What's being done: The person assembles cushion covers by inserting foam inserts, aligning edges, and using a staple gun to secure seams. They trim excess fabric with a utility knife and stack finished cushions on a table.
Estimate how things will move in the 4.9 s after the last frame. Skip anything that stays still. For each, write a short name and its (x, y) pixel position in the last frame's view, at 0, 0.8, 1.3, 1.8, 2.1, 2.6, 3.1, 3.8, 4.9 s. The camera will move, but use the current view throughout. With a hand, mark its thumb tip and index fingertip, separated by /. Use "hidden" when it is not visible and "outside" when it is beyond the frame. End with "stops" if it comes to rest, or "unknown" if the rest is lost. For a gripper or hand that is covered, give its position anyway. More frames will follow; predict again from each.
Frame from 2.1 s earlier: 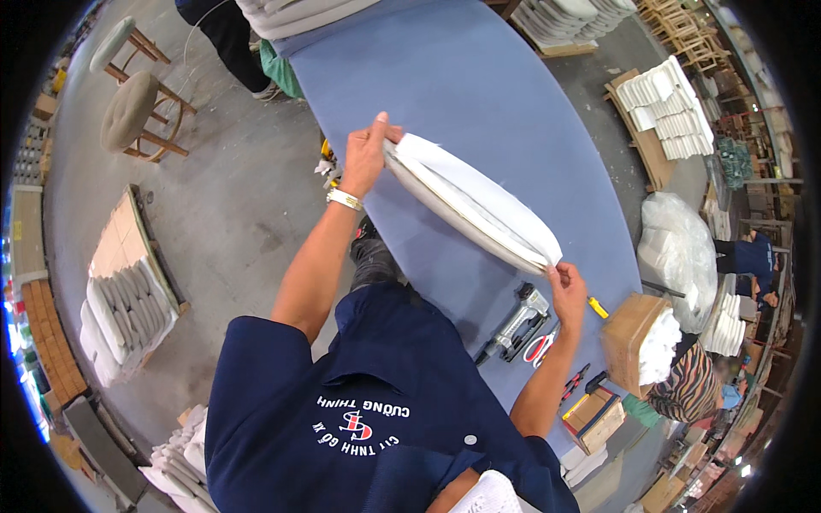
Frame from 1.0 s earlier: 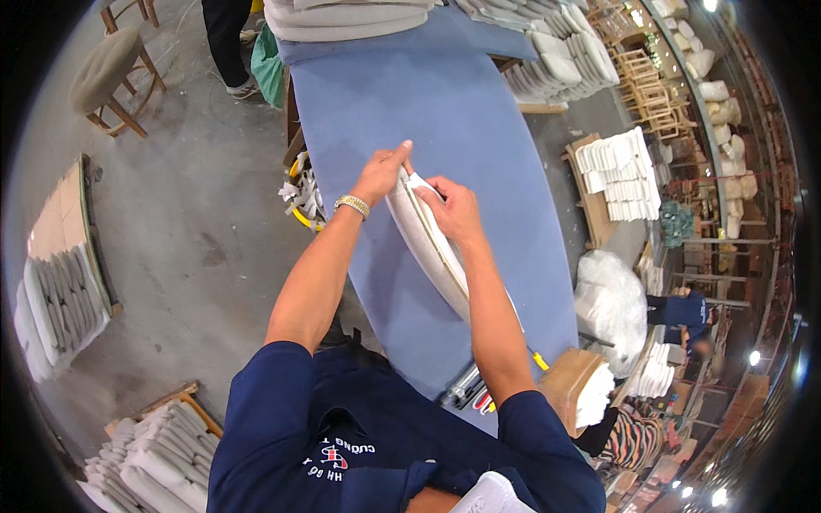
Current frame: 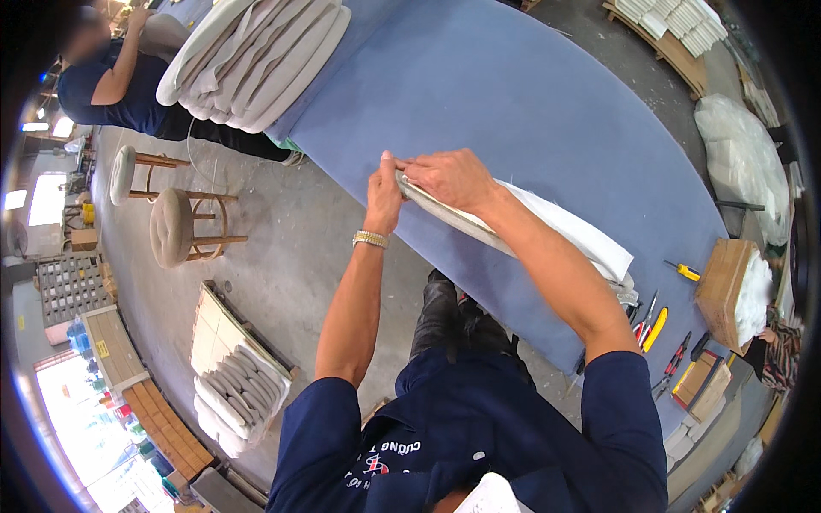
light grey fabric-covered cushion: (516, 228) (512, 224) (517, 237) (509, 244) (508, 244) (506, 247) (502, 249) (509, 241) (529, 214)
left hand: (386, 153)/(410, 170) (413, 162)/(417, 168) (399, 171)/(406, 175) (392, 178)/(399, 182) (389, 180)/(398, 182) (386, 180)/(397, 179) (392, 180)/(399, 181) (379, 166)/(407, 178) (438, 141)/(457, 164)
right hand: (414, 182)/(407, 174) (430, 179)/(430, 165) (426, 178)/(424, 169) (415, 187)/(416, 180) (411, 186)/(415, 182) (408, 186)/(411, 180) (411, 187)/(407, 182) (415, 188)/(413, 181) (464, 193)/(470, 194)

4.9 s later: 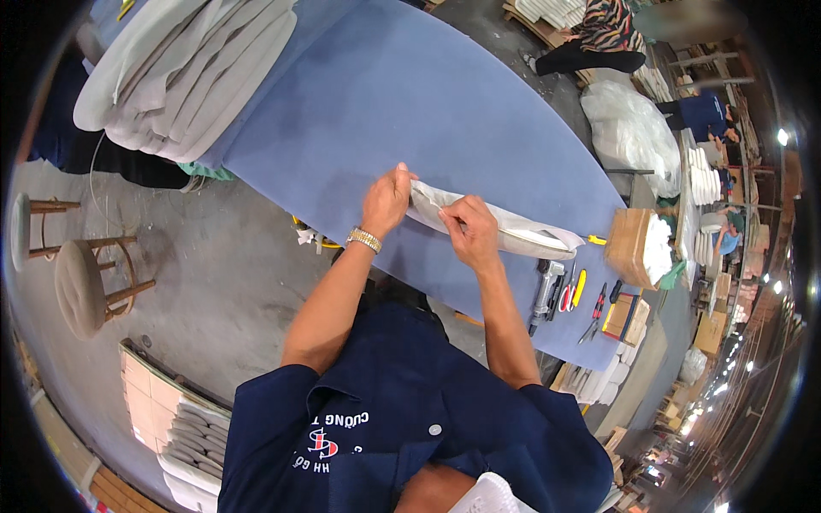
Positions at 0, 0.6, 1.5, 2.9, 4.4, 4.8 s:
light grey fabric-covered cushion: (494, 226) (478, 247) (394, 156) (373, 117) (351, 129) (357, 129)
left hand: (401, 165)/(410, 183) (390, 206)/(404, 204) (348, 105)/(347, 89) (345, 158)/(345, 100) (345, 152)/(325, 117) (343, 153)/(325, 118)
right hand: (441, 215)/(446, 215) (566, 267)/(553, 268) (420, 283)/(437, 223) (409, 122)/(411, 104) (360, 139)/(346, 116) (439, 61)/(420, 63)

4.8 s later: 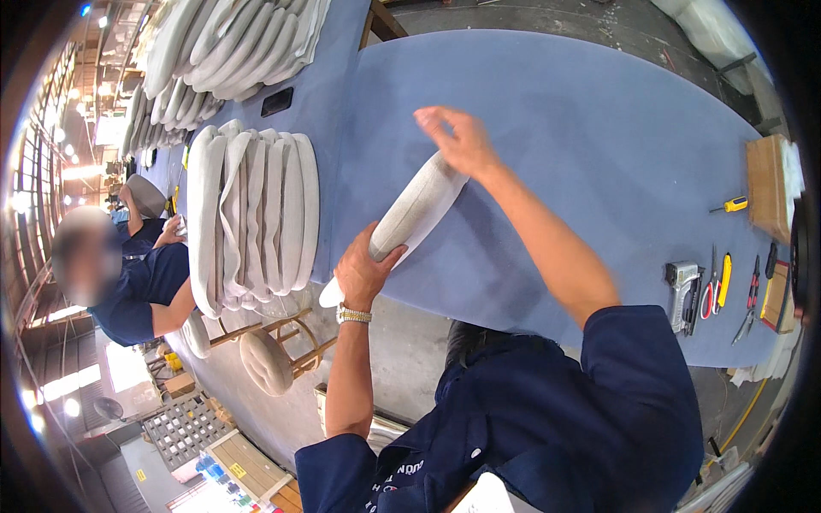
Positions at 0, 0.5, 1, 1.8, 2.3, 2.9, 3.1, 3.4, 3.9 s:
light grey fabric-covered cushion: (408, 218) (408, 222) (404, 225) (407, 230) (410, 263) (428, 253) (436, 255) (448, 265) (443, 273)
left hand: (404, 249)/(375, 225) (458, 187)/(432, 163) (429, 219)/(396, 191) (384, 285)/(364, 257) (384, 316)/(370, 289) (371, 311)/(364, 294) (372, 312)/(371, 300) (384, 303)/(371, 287) (368, 297)/(382, 305)
right hand: (421, 125)/(416, 128) (454, 134)/(438, 152) (470, 116)/(454, 134) (403, 203)/(422, 182) (419, 269)/(427, 248) (509, 173)/(529, 168) (531, 180)/(544, 185) (549, 219)/(552, 231) (531, 222)/(530, 227)

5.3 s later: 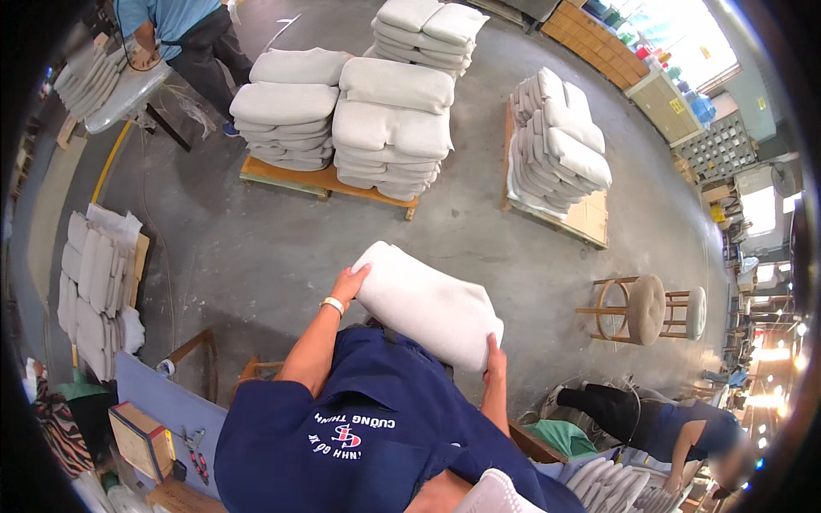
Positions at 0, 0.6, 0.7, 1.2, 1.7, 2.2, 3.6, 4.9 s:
light grey fabric-covered cushion: (427, 305) (405, 150) (405, 117) (390, 122) stops
left hand: (370, 265)/(365, 271) (326, 145)/(328, 152) (322, 117)/(324, 123) (350, 152)/(352, 167) (387, 170)/(378, 182) (417, 175)/(411, 178) (536, 354)/(534, 350) (537, 425)/(535, 419)
right hand: (492, 335)/(485, 344) (484, 165)/(482, 170) (488, 134)/(487, 139) (443, 230)/(445, 239) (405, 229)/(410, 239) (420, 275)/(418, 281) (457, 387)/(455, 383) (468, 455)/(468, 453)

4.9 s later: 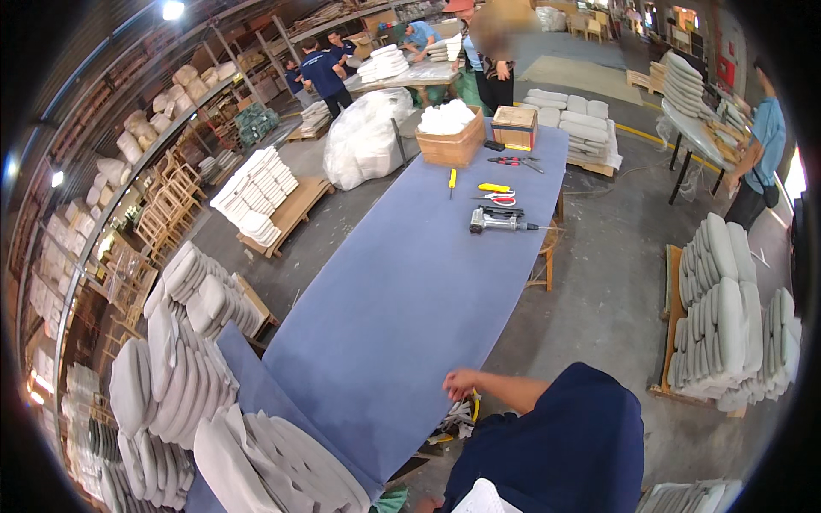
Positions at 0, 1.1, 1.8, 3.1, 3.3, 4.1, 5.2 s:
light grey fabric-covered cushion: (237, 468) (237, 468) (253, 487) (521, 341) (473, 303) (369, 333) (382, 282)
left hand: (415, 476)/(422, 477) outside outside (523, 355)/(524, 351) (433, 287)/(449, 294) (335, 406)/(363, 399) (349, 321)/(357, 301)

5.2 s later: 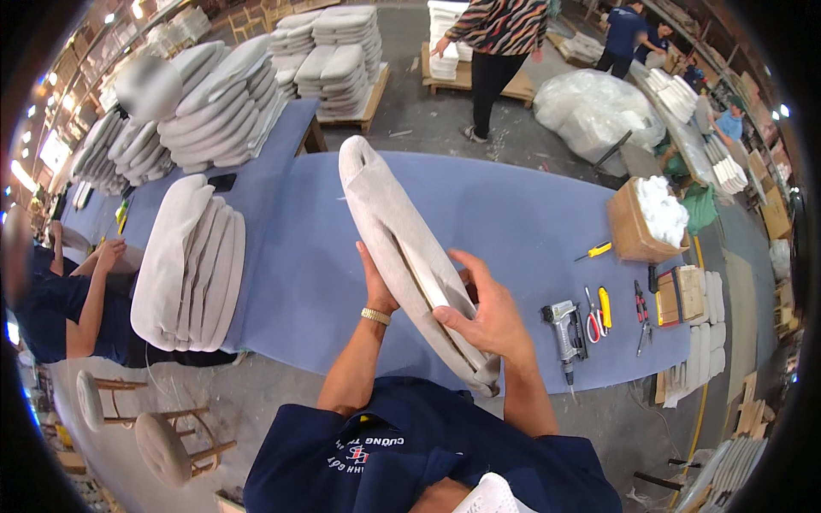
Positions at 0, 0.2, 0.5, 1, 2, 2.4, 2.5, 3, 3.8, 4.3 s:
light grey fabric-covered cushion: (413, 263) (426, 252) (460, 259) (413, 267) (397, 276) (380, 283) (370, 288) (359, 351) (346, 351) (338, 335)
left hand: (357, 243)/(392, 229) (362, 245)/(384, 237) (424, 251)/(407, 231) (385, 159)/(401, 180) (361, 167)/(389, 186) (318, 190)/(343, 201) (301, 210)/(324, 221) (259, 347)/(283, 343) (284, 366)/(280, 358) (270, 353)/(274, 358)
right hand: (433, 313)/(456, 257) (434, 277)/(467, 211) (501, 240)/(509, 223) (433, 232)/(419, 218) (403, 277)/(402, 244) (385, 241)/(376, 233) (360, 241)/(357, 239) (283, 353)/(299, 346) (295, 360)/(300, 350) (272, 359)/(265, 344)

